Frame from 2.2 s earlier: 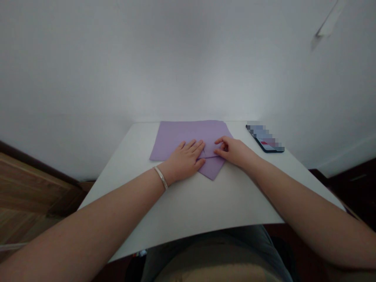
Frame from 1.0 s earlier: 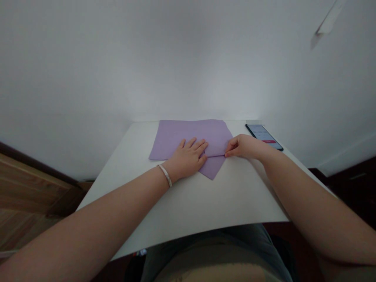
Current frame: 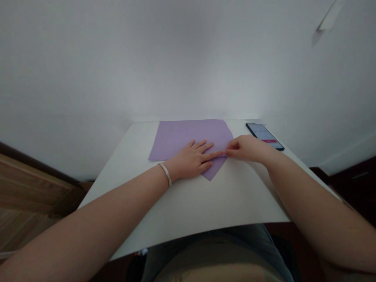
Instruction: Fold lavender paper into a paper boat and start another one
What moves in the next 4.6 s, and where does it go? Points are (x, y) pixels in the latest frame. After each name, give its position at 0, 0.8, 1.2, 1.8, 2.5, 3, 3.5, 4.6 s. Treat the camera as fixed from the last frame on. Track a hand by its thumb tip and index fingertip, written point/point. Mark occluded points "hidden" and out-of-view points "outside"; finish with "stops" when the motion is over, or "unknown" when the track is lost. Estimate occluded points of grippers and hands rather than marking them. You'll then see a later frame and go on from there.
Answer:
left hand: (211, 164)/(222, 153) (212, 164)/(218, 150) (212, 164)/(221, 153) (212, 165)/(222, 155) (212, 168)/(219, 151) (208, 155)/(210, 145) (203, 155)/(208, 144) (190, 159)/(200, 151)
right hand: (227, 153)/(229, 157) (227, 157)/(229, 159) (226, 156)/(230, 158) (227, 156)/(230, 158) (221, 155)/(219, 157) (216, 158)/(210, 160) (217, 160)/(213, 162) (238, 160)/(235, 162)

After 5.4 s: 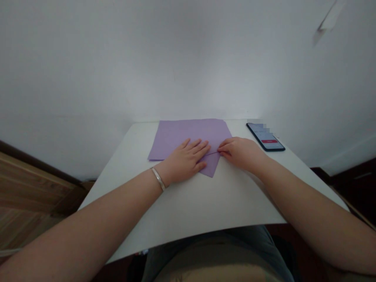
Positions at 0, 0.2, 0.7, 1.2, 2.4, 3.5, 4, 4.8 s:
folded lavender paper: (210, 157) (210, 158) (210, 157) (209, 154) (209, 150) (207, 158) (208, 158) (210, 154)
left hand: (207, 163)/(211, 147) (205, 165)/(213, 153) (204, 165)/(208, 149) (200, 155)/(209, 139) (196, 149)/(203, 146) (198, 166)/(207, 153) (208, 174)/(209, 154) (202, 157)/(196, 162)
right hand: (222, 152)/(218, 153) (225, 153)/(222, 154) (221, 151)/(220, 151) (220, 144)/(219, 145) (225, 151)/(210, 143) (215, 170)/(207, 166) (214, 172)/(211, 169) (217, 156)/(222, 159)

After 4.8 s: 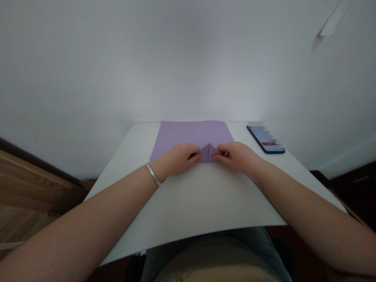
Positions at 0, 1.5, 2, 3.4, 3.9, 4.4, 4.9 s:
left hand: (201, 157)/(194, 161) (194, 160)/(187, 163) (191, 162)/(183, 165) (192, 162)/(186, 162) stops

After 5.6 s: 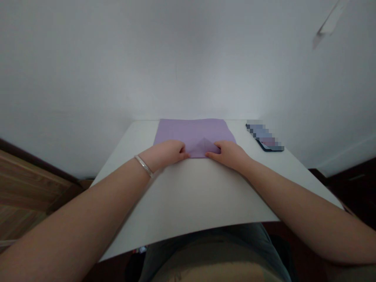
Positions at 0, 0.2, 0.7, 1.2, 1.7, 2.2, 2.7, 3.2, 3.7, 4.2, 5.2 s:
left hand: (188, 156)/(180, 158) (186, 157)/(179, 158) (194, 149)/(196, 146) (204, 162)/(206, 144) (203, 163)/(211, 147) (203, 166)/(212, 150) (203, 166)/(211, 150) (204, 166)/(213, 151) (208, 166)/(216, 150) unknown
right hand: (207, 154)/(214, 154) (207, 154)/(214, 154) (205, 152)/(213, 153) (205, 151)/(218, 155) (210, 153)/(221, 156) (212, 152)/(222, 156) (222, 156)/(225, 156) (220, 152)/(222, 152) (216, 150)/(224, 152) (221, 152)/(227, 153) (217, 153)/(228, 153)

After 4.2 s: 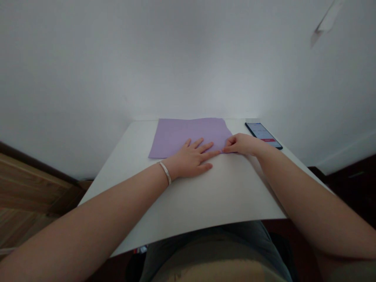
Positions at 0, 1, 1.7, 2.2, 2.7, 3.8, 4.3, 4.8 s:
folded lavender paper: (209, 147) (210, 147) (209, 147) (209, 147) (208, 147) (207, 149) (209, 137) (208, 140)
right hand: (224, 152)/(230, 153) (221, 153)/(231, 153) (217, 149)/(216, 150) (207, 152)/(216, 152) (206, 153)/(215, 152) (224, 153)/(231, 153) (216, 143)/(217, 137) (207, 146)/(206, 131)

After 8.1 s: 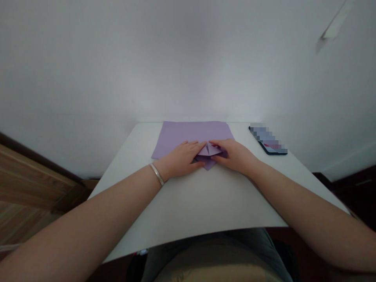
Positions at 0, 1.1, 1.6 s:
left hand: (204, 163)/(208, 145) (201, 162)/(208, 146) (198, 152)/(204, 139)
right hand: (213, 158)/(209, 143) (222, 147)/(220, 144) (221, 145)/(217, 142)

